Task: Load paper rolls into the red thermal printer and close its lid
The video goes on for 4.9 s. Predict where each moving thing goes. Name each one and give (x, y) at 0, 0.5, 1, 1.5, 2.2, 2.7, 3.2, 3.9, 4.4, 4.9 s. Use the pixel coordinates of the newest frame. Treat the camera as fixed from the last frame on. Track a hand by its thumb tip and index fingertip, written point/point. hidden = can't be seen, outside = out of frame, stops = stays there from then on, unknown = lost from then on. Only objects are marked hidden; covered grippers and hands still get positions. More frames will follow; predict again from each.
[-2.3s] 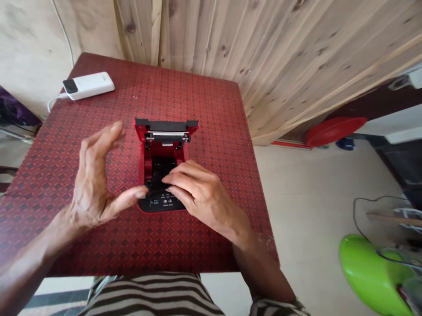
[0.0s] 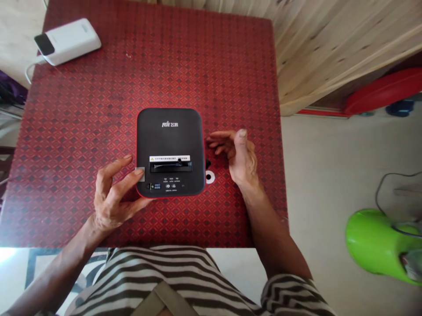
red and black thermal printer: (171, 153) (171, 153) (171, 148) (170, 146) (165, 144) (165, 145) (167, 143) (173, 146) (171, 149) (165, 150)
black paper roll with white end: hidden hidden (161, 149) (160, 145) (213, 137) stops
black paper roll with white end: (209, 176) (209, 176) (209, 176) (209, 176) (209, 176) (208, 176) (246, 274) (160, 149) (160, 148) (161, 152)
left hand: (149, 190)/(140, 173) (152, 191)/(139, 170) (152, 191)/(140, 170) (151, 190)/(139, 169) (152, 186)/(142, 169) (153, 187)/(141, 169) (152, 189)/(140, 169) (151, 192)/(140, 168) (149, 190)/(139, 168) (147, 203)/(128, 148)
right hand: (244, 129)/(210, 138) (239, 130)/(213, 137) (163, 141)/(157, 142) (168, 145)/(159, 140) (202, 143)/(213, 132) (200, 182)/(207, 171) (220, 244)/(207, 216) (173, 144)/(168, 149) (174, 147)/(158, 149) (173, 173)/(163, 177)

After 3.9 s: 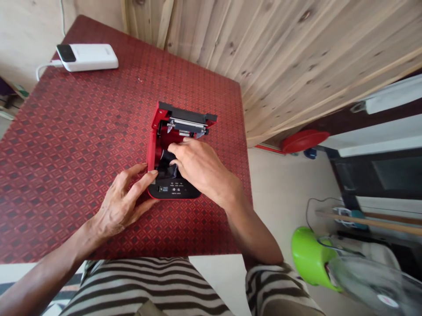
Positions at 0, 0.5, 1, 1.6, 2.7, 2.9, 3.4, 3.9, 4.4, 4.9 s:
black paper roll with white end: (169, 157) (170, 156) (177, 158) hidden hidden hidden hidden (174, 159) (167, 156) (221, 184)
left hand: (153, 196)/(154, 171) (152, 194)/(153, 170) (163, 200)/(161, 150) (175, 202)/(180, 158) (152, 195)/(152, 180) (153, 195)/(153, 177) (155, 193)/(152, 177) (155, 194)/(154, 176) (155, 195)/(156, 169) (154, 194)/(157, 168)
right hand: (179, 155)/(172, 158) (181, 157)/(164, 157) (183, 177)/(174, 180) (194, 185)/(184, 182) (214, 169)/(211, 175) (214, 168)/(211, 176) (214, 169)/(211, 175) (212, 170)/(207, 170) (168, 153)/(165, 155) (209, 193)/(210, 175)

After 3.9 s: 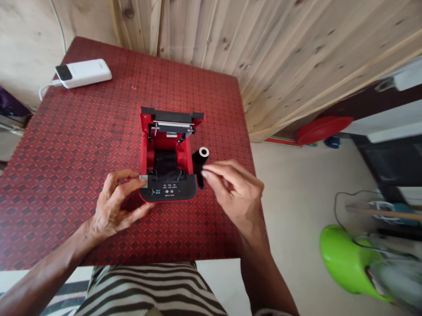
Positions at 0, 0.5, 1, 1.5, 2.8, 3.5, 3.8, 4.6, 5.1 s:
black paper roll with white end: (202, 155) (202, 155) (202, 155) (202, 155) (167, 160) (170, 156) (170, 160) hidden hidden
black paper roll with white end: (166, 162) (161, 160) (204, 186) (195, 196) (196, 201) stops
left hand: (150, 199)/(144, 181) (151, 199)/(146, 174) (150, 198)/(147, 173) (153, 196)/(153, 172) (154, 198)/(152, 172) (155, 209)/(144, 168) (153, 160)/(113, 82) (170, 207)/(172, 169) (164, 201)/(160, 170)
right hand: (204, 170)/(199, 172) (162, 157)/(160, 159) (195, 195)/(193, 176) (190, 203)/(190, 195) (168, 155)/(163, 163) (177, 175)/(158, 173) (180, 178)/(168, 185) (184, 186)/(175, 186) (203, 162)/(199, 160)

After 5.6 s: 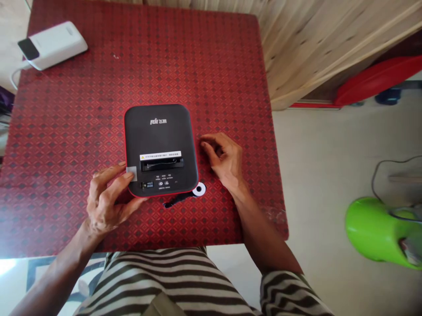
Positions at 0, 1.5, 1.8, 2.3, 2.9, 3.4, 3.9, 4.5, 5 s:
red and black thermal printer: (160, 150) (161, 146) (161, 144) (156, 141) (155, 141) (158, 140) (166, 143) (162, 145) (157, 146)
black paper roll with white end: hidden (153, 142) (149, 144) (217, 131) (208, 136) stops
black paper roll with white end: (199, 189) (199, 189) (199, 189) (199, 189) (199, 189) (231, 194) (156, 144) (155, 148) (156, 150)
left hand: (147, 193)/(132, 175) (152, 189)/(125, 156) (150, 189)/(125, 156) (152, 188)/(128, 158) (152, 188)/(126, 157) (150, 187)/(128, 158) (147, 188)/(127, 158) (149, 195)/(124, 157) (139, 117)/(108, 29)
right hand: (202, 142)/(198, 141) (153, 137)/(148, 144) (152, 146)/(147, 143) (207, 136)/(214, 128) (209, 188)/(207, 175) (217, 199)/(214, 181) (164, 142)/(162, 149) (157, 177)/(157, 174) (167, 164)/(159, 171)

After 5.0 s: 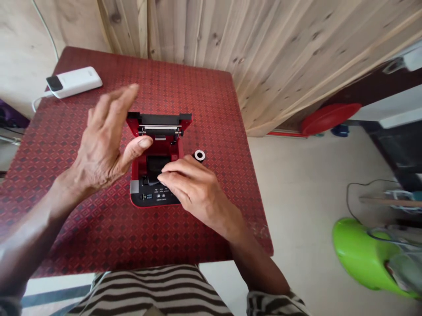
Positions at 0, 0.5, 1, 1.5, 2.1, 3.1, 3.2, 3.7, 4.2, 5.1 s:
black paper roll with white end: (198, 157) (198, 157) (198, 157) (198, 157) (198, 157) (198, 157) (198, 157) (198, 157) (198, 157) (155, 159)
black paper roll with white end: (158, 167) hidden hidden hidden hidden hidden (153, 160) (198, 192) (191, 193) (191, 193)
left hand: (150, 143)/(136, 91) (160, 213)/(158, 175) (156, 206)/(156, 178) (145, 204)/(137, 184) (145, 205)/(133, 184) (150, 203)/(138, 175) (149, 203)/(138, 176) (149, 201)/(139, 175) (148, 198)/(139, 175) (149, 203)/(138, 176)
right hand: (167, 178)/(159, 184) (167, 190)/(157, 188) (215, 164)/(208, 166) (207, 167)/(205, 172) (207, 167)/(205, 173) unknown

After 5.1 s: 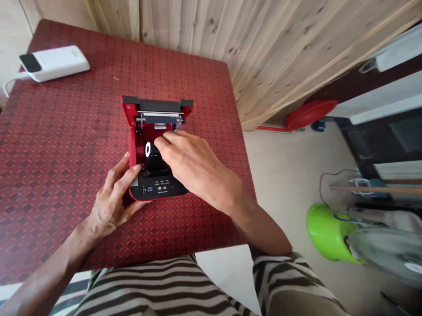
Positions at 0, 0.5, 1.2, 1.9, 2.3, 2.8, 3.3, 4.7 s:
black paper roll with white end: (154, 150) (152, 153) (155, 151) hidden hidden hidden hidden (215, 139)
left hand: (148, 197)/(137, 168) (145, 195)/(135, 168) (147, 138)/(137, 78) (167, 201)/(166, 161) (163, 201)/(160, 164) (141, 204)/(135, 181) (142, 196)/(134, 178) (154, 202)/(124, 157)
right hand: (163, 150)/(156, 154) (162, 151)/(153, 154) (169, 167)/(159, 170) (170, 177)/(161, 177) (169, 178)/(159, 178) (226, 151)/(217, 149) (199, 157)/(192, 158) (200, 150)/(208, 138)

